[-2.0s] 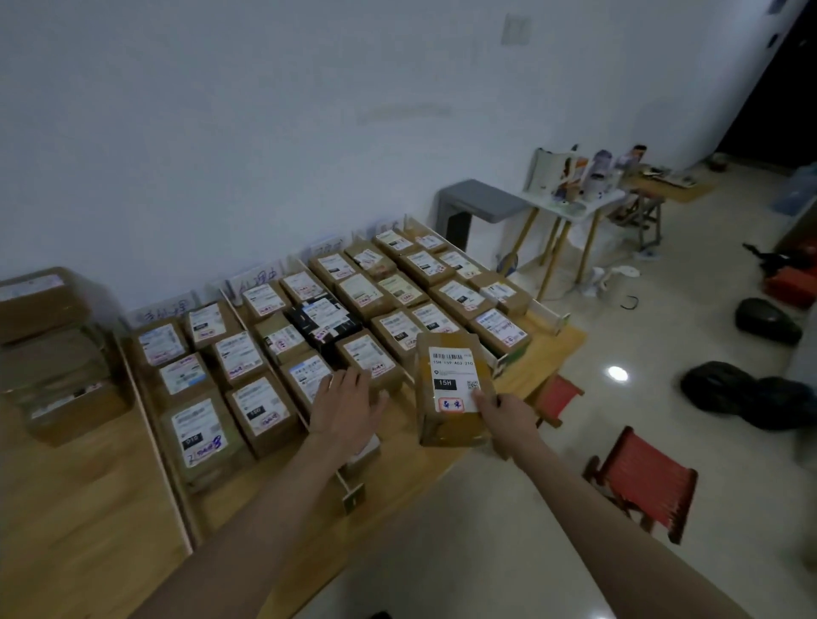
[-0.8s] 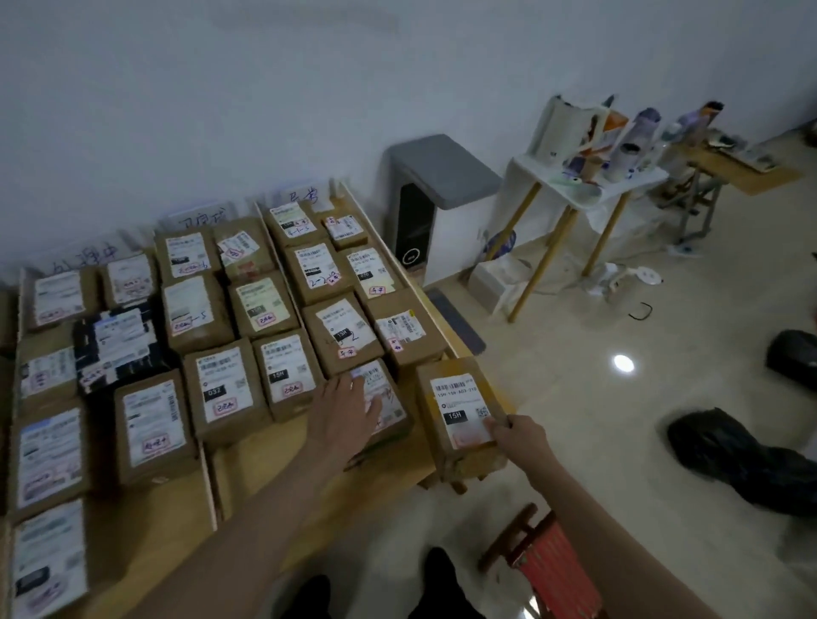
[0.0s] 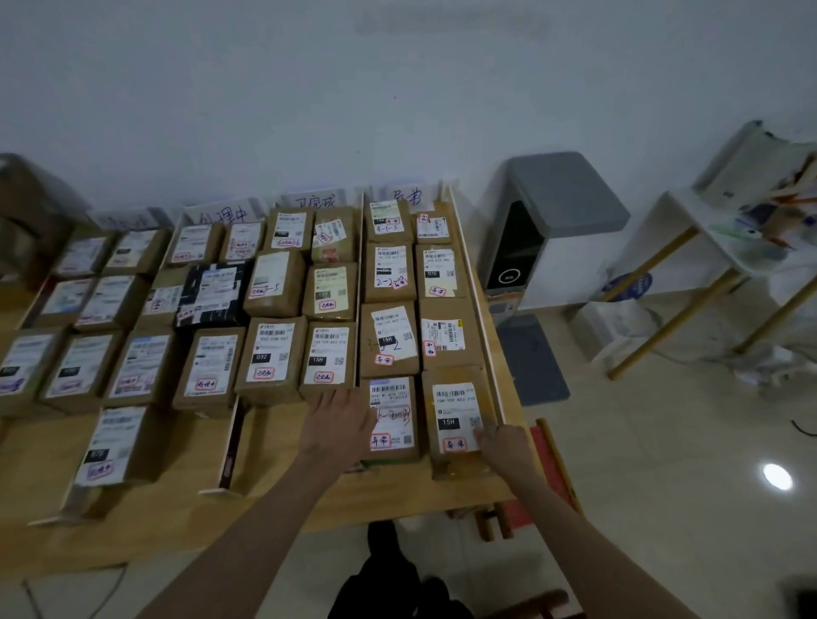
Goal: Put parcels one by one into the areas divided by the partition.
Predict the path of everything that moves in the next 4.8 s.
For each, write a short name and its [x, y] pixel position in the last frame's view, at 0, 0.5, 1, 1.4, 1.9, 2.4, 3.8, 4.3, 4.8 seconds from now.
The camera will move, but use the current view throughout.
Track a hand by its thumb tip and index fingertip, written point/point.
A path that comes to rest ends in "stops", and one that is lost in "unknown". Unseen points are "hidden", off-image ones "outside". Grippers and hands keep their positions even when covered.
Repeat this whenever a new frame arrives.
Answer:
brown parcel with 150 label and yellowish tape: [458, 421] [455, 404] stops
left hand: [371, 404]/[360, 396] [378, 386]/[365, 379] [381, 380]/[367, 367] [324, 366]/[307, 347] [125, 419]/[112, 400] outside outside outside outside
right hand: [478, 427]/[480, 440] [470, 410]/[484, 425] [470, 400]/[490, 405] [447, 353]/[458, 334] [255, 370]/[281, 337] outside/[38, 394] outside outside outside/[16, 182]

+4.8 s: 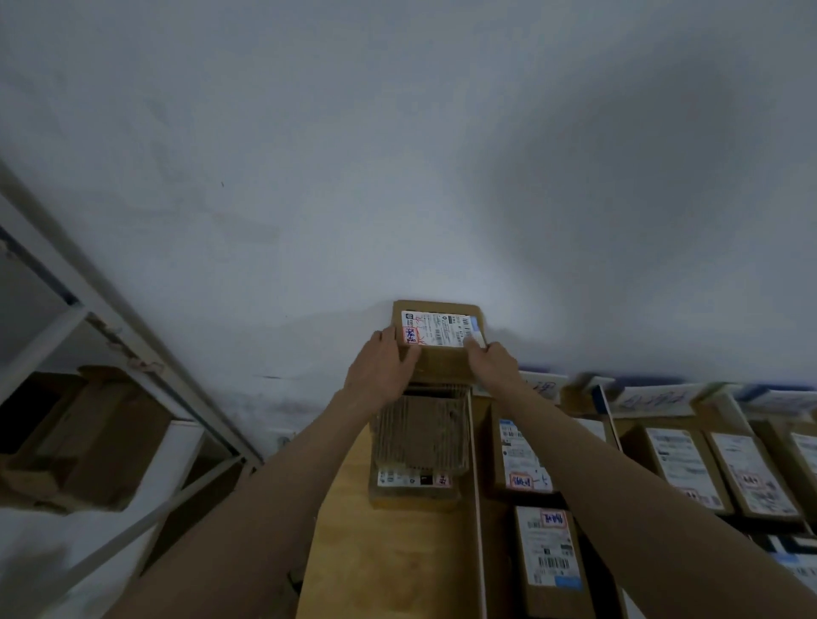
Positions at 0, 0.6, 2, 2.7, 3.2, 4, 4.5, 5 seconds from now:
brown parcel with long blue-marked label: [439, 340] [450, 416] outside outside outside stops
left hand: [417, 341]/[400, 330] [440, 425]/[423, 418] outside outside outside outside [362, 603]/[341, 550] [377, 456]/[361, 444]
right hand: [468, 334]/[481, 349] [483, 382]/[483, 368] outside outside outside outside outside/[525, 573] [468, 467]/[479, 446]

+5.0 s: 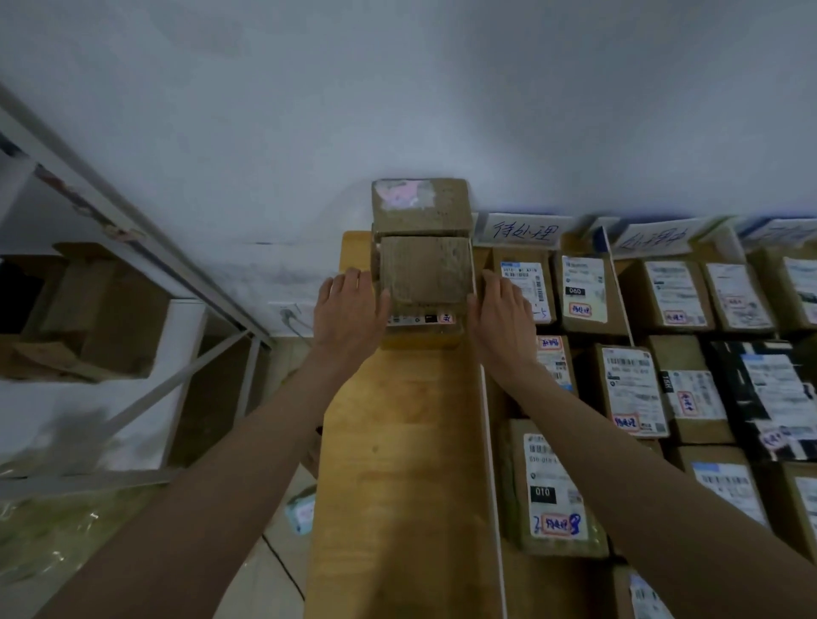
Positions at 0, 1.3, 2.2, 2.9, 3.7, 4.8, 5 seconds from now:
taped brown parcel with 070 label marked 7: [425, 271] [490, 434] [514, 488] outside outside outside [570, 615]
left hand: [383, 292]/[365, 285] [480, 487]/[457, 411] [506, 501]/[471, 452] outside outside/[543, 617] outside/[562, 603] outside/[528, 567]
right hand: [474, 294]/[483, 278] [579, 423]/[560, 443] [575, 534]/[574, 538] outside outside outside outside/[688, 581]

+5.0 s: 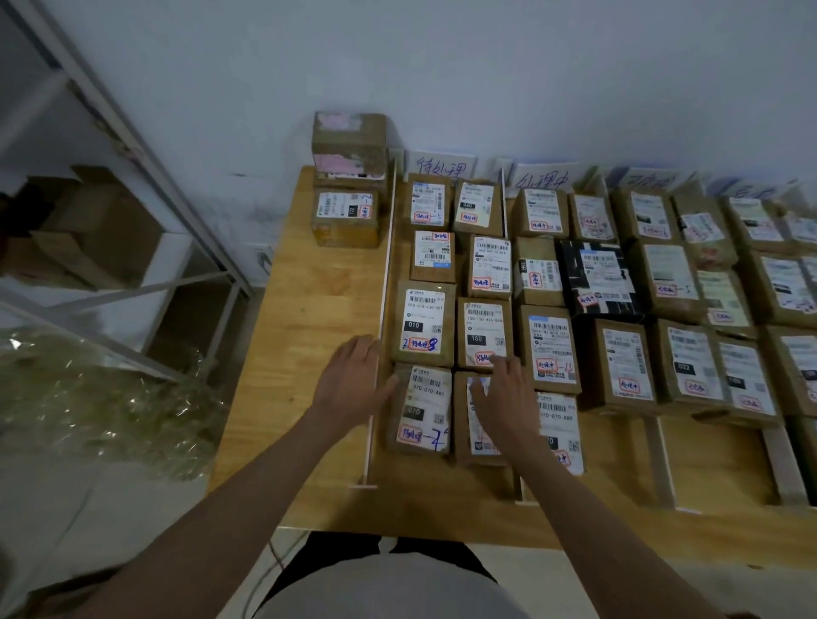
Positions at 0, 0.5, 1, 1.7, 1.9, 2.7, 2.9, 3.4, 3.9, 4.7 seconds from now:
small brown parcel with 122 label: [346, 216] [346, 216] [346, 216] [328, 257] [326, 263] [350, 240] [387, 247] [515, 318] [662, 437] [639, 449]
left hand: [397, 371]/[378, 338] [292, 234]/[279, 217] [312, 198]/[301, 196] [298, 238]/[308, 222] [298, 233]/[296, 222] [288, 249]/[280, 235] [320, 266]/[310, 255] [430, 328]/[415, 305] [568, 433]/[538, 400] [583, 443]/[554, 414]
right hand: [476, 377]/[491, 359] [389, 238]/[402, 229] [369, 202]/[376, 197] [339, 252]/[358, 247] [329, 268]/[345, 274] [357, 246]/[366, 259] [398, 255]/[400, 270] [540, 330]/[539, 355] [690, 453]/[695, 487] [661, 459]/[666, 484]

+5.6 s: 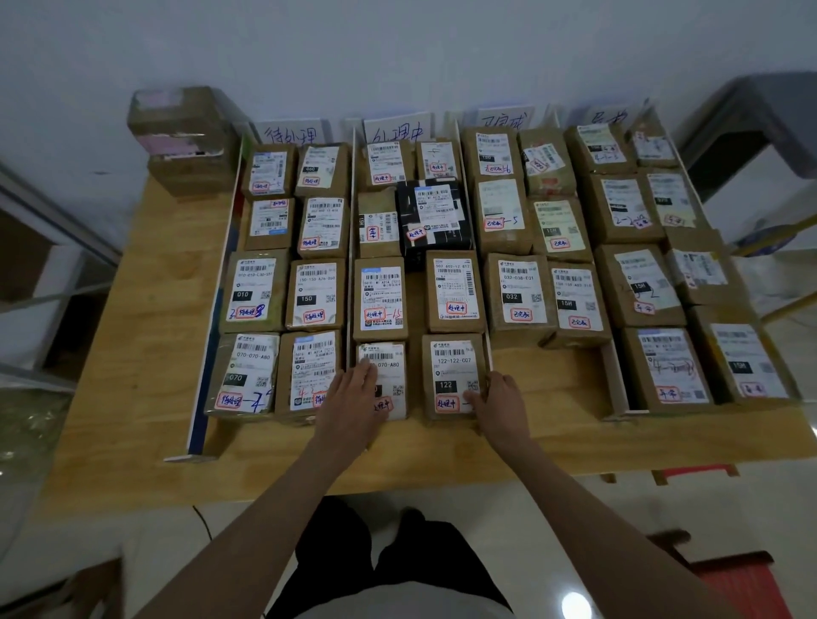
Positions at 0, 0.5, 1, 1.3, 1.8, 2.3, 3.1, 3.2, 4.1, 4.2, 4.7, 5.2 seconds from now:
brown parcel with pink label patches: [179, 120] [179, 120] [179, 120] [179, 120] [179, 120] [179, 120] [176, 115] [171, 115] [174, 211] [175, 218] [170, 246] [164, 246]
left hand: [391, 400]/[373, 358] [383, 365]/[371, 335] [190, 275]/[187, 271] [97, 252]/[99, 245] [30, 196]/[31, 189] [63, 116]/[58, 115] [128, 113]/[132, 130] [121, 113]/[126, 130] [115, 210]/[119, 206] [122, 235]/[122, 202] [111, 215]/[94, 239] [74, 206]/[79, 187]
right hand: [469, 393]/[484, 381] [466, 355]/[479, 347] [327, 256]/[347, 239] [231, 231]/[257, 221] [148, 177]/[177, 174] [158, 100]/[181, 95] [196, 113]/[206, 128] [191, 113]/[202, 126] [192, 189]/[214, 217] [200, 189]/[219, 226] [176, 229]/[212, 221] [170, 250]/[195, 282]

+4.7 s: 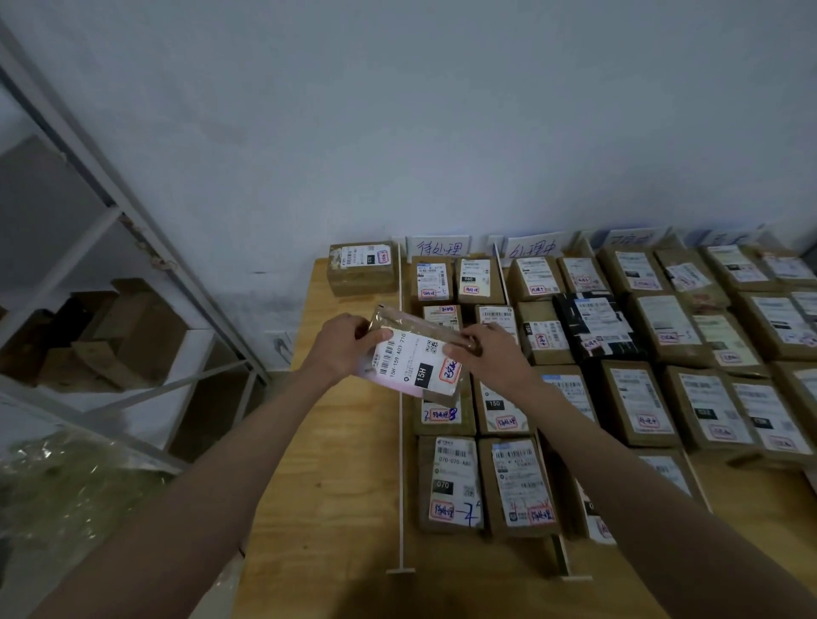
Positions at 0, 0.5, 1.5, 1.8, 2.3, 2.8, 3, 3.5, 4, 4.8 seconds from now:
brown parcel with pink label patches: [416, 356] [418, 361] [644, 508] [792, 589] outside outside outside [807, 500] [770, 502] [815, 514]
left hand: [387, 331]/[368, 351] [376, 326]/[360, 306] [561, 476]/[539, 434] [693, 540]/[654, 491] [792, 564]/[740, 517] [760, 497]/[712, 474] [751, 490]/[708, 471] [729, 487]/[691, 478] [721, 493]/[682, 477] [695, 446]/[655, 431]
right hand: [446, 346]/[459, 337] [449, 366]/[464, 395] [679, 520]/[686, 576] outside outside outside outside [813, 524]/outside [781, 525]/[789, 547] [777, 407]/[761, 390]

